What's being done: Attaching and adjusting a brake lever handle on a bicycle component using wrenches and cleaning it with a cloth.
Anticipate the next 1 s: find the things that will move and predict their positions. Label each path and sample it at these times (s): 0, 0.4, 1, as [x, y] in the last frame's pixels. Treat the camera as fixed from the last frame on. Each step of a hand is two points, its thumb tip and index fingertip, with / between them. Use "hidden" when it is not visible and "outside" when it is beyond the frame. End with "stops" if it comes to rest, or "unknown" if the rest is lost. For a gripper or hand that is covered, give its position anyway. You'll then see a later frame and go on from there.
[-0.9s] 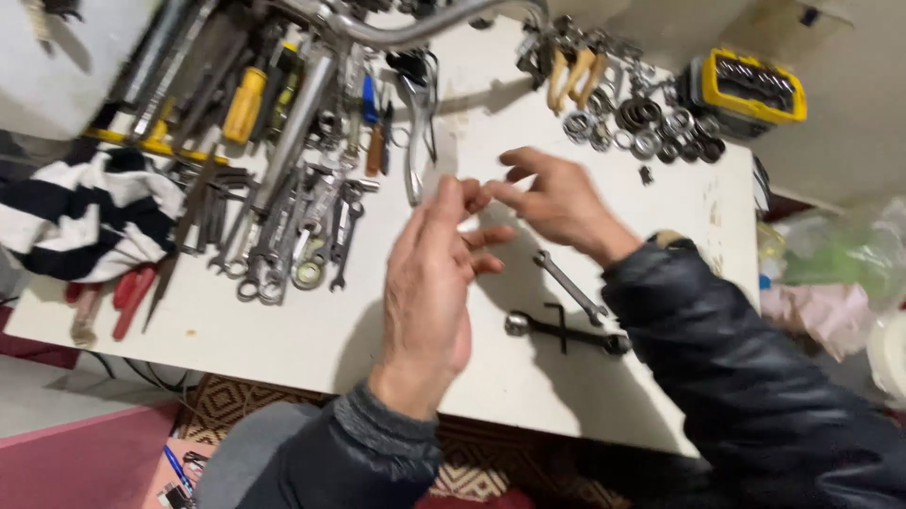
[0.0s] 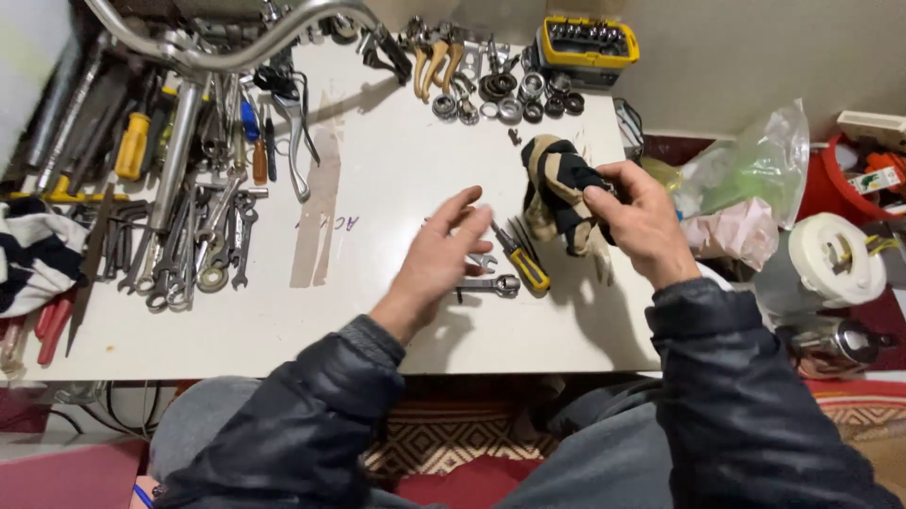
black and beige striped cloth: [562, 191] [572, 209] [552, 231]
left hand: [489, 208]/[476, 190] [547, 185]/[550, 226] [492, 230]/[488, 255]

